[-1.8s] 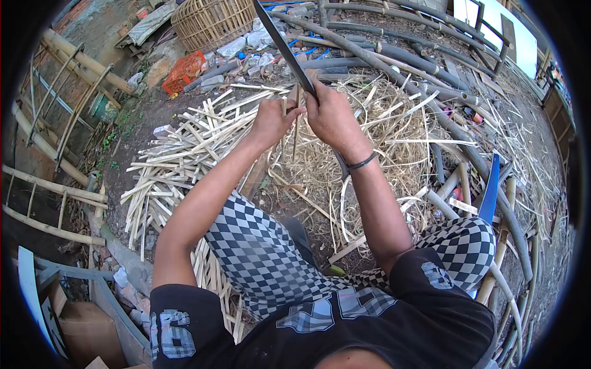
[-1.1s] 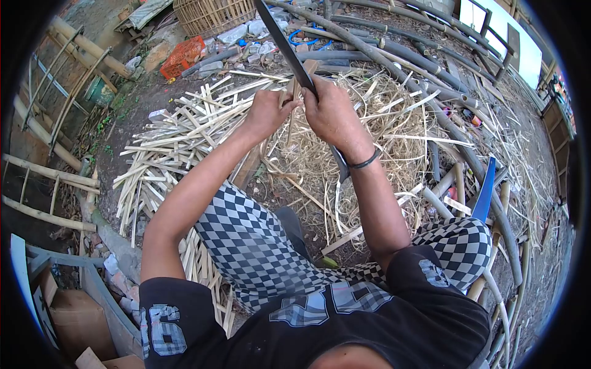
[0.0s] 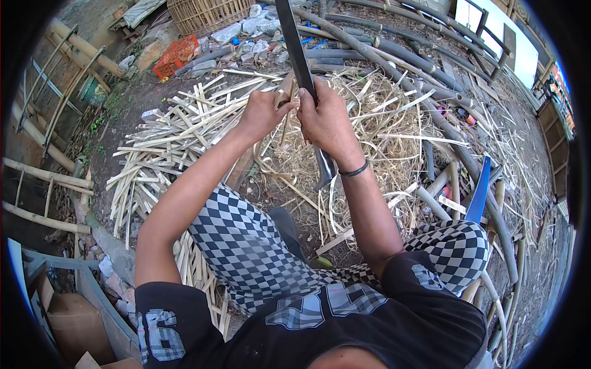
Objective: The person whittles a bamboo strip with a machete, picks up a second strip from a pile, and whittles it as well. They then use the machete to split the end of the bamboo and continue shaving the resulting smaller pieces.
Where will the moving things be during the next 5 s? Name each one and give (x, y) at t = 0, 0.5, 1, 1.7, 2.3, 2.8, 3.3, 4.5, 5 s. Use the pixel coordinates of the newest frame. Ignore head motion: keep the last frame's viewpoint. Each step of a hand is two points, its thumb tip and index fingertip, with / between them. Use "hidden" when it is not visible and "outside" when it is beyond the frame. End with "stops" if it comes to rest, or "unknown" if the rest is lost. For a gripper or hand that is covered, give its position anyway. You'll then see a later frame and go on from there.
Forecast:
machete with dark blade: (304, 81) (304, 82) (302, 80) (298, 76) (288, 69) (276, 68) (262, 74) (250, 80) (254, 74)
bamboo strip: (287, 113) (287, 115) (286, 109) (284, 111) (279, 109) (274, 105) (260, 104) (251, 101) (256, 104)
long bamboo strip: (258, 148) (256, 150) (255, 147) (256, 144) (253, 138) (250, 136) (231, 122) (235, 128) (240, 129)
left hand: (298, 103)/(285, 100) (297, 103)/(284, 100) (295, 96)/(286, 94) (294, 94)/(284, 91) (287, 88)/(276, 87) (277, 83)/(269, 83) (254, 59)/(241, 56) (234, 51)/(229, 51) (235, 53)/(240, 52)
right hand: (304, 89)/(302, 86) (305, 88)/(303, 84) (303, 80)/(300, 75) (299, 82)/(302, 83) (287, 73)/(295, 77) (281, 75)/(286, 73) (267, 81)/(273, 77) (251, 82)/(256, 92) (258, 79)/(266, 78)

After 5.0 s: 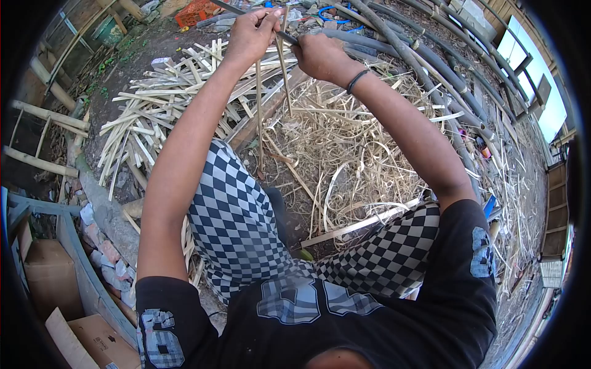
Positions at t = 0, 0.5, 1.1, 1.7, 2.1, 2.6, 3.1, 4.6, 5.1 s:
machete with dark blade: (291, 40) (285, 47) (288, 60) (285, 52) (291, 81) (296, 79) (293, 81) (314, 118) (324, 140)
thin bamboo sliver: hidden hidden (275, 39) (276, 39) (278, 53) (279, 59) (272, 57) (278, 60) (285, 60)
left hand: (275, 12)/(281, 13) (274, 8)/(276, 18) (281, 8)/(282, 22) (282, 10)/(284, 22) (290, 10)/(291, 21) (282, 9)/(281, 15) (272, 7)/(273, 12) (271, 4)/(268, 14) (278, 14)/(271, 23)
right hand: (295, 47)/(303, 48) (293, 58)/(300, 58) (286, 64)/(300, 79) (282, 55)/(299, 69) (292, 89)/(304, 97) (301, 85)/(307, 85) (291, 85)/(300, 93) (324, 124)/(331, 126) (317, 121)/(319, 101)

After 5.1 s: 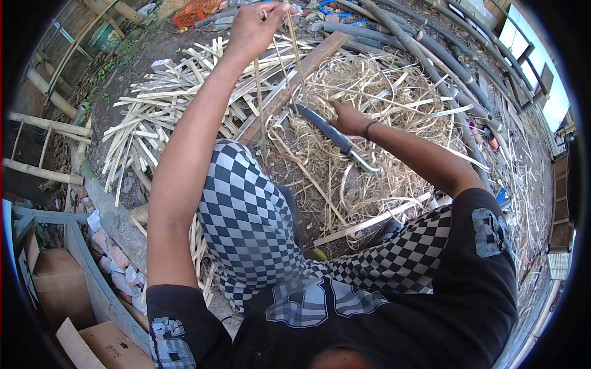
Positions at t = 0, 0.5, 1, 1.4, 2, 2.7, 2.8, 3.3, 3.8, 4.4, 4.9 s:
machete with dark blade: (334, 137) (334, 137) (334, 137) (334, 137) (334, 137) (334, 137) (334, 137) (334, 137) (338, 139) (362, 134) (342, 75)
bamboo strip: (284, 69) (289, 66) (284, 63) (270, 54) (294, 48) (305, 54) (306, 55) (306, 52) (272, 65) (270, 64) (281, 64)
long bamboo strip: (260, 90) (263, 97) (255, 92) (250, 97) (242, 94) (242, 97) (243, 98) (248, 95) (245, 91) (246, 92) (253, 89)
thin bamboo sliver: (298, 57) (351, 26) (374, 98) (394, 179) stops
left hand: (284, 8)/(277, 18) (294, 17)/(300, 10) (278, 8)/(270, 11) outside/(202, 6) (207, 19)/(207, 19) (185, 33)/(172, 39) (186, 32)/(172, 39) (197, 11)/(200, 9) (249, 11)/(248, 5) (253, 8)/outside (271, 9)/outside
right hand: (327, 118)/(329, 97) (339, 34)/(339, 36) (375, 103)/(378, 95) (333, 114)/(338, 123) (368, 80)/(376, 89) (398, 89)/(391, 84) (398, 90)/(392, 85) (392, 99)/(387, 97) (352, 153)/(360, 141) (363, 134)/(370, 136) (344, 91)/(344, 96)

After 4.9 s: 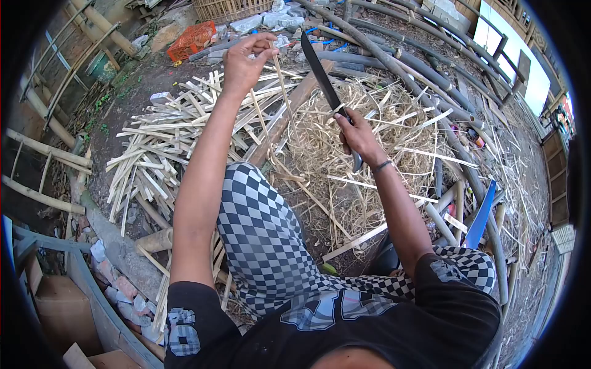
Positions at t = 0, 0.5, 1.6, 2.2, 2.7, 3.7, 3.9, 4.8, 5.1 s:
machete with dark blade: (333, 100) (305, 87) (301, 121) (305, 136) (309, 141) (298, 134) (301, 126) (313, 159) (313, 154)
bamboo strip: (284, 94) (292, 94) (290, 100) (288, 102) stops
long bamboo strip: (261, 116) (268, 115) (270, 109) (267, 109) (266, 112) (275, 116) (271, 112) stops
left hand: (274, 46)/(271, 35) (281, 46)/(279, 41) (272, 50)/(269, 46) (272, 52)/(265, 53) (265, 49)/(260, 50) (272, 54)/(269, 52) (267, 54)/(265, 49) (264, 56)/(260, 53) (267, 52)/(258, 50)
right hand: (337, 113)/(337, 118) (314, 100)/(316, 98) (308, 128)/(311, 127) (310, 145)/(313, 145) (316, 150)/(318, 152) (302, 143)/(304, 141) (304, 133)/(306, 133) (318, 169)/(321, 167) (319, 164)/(322, 163)

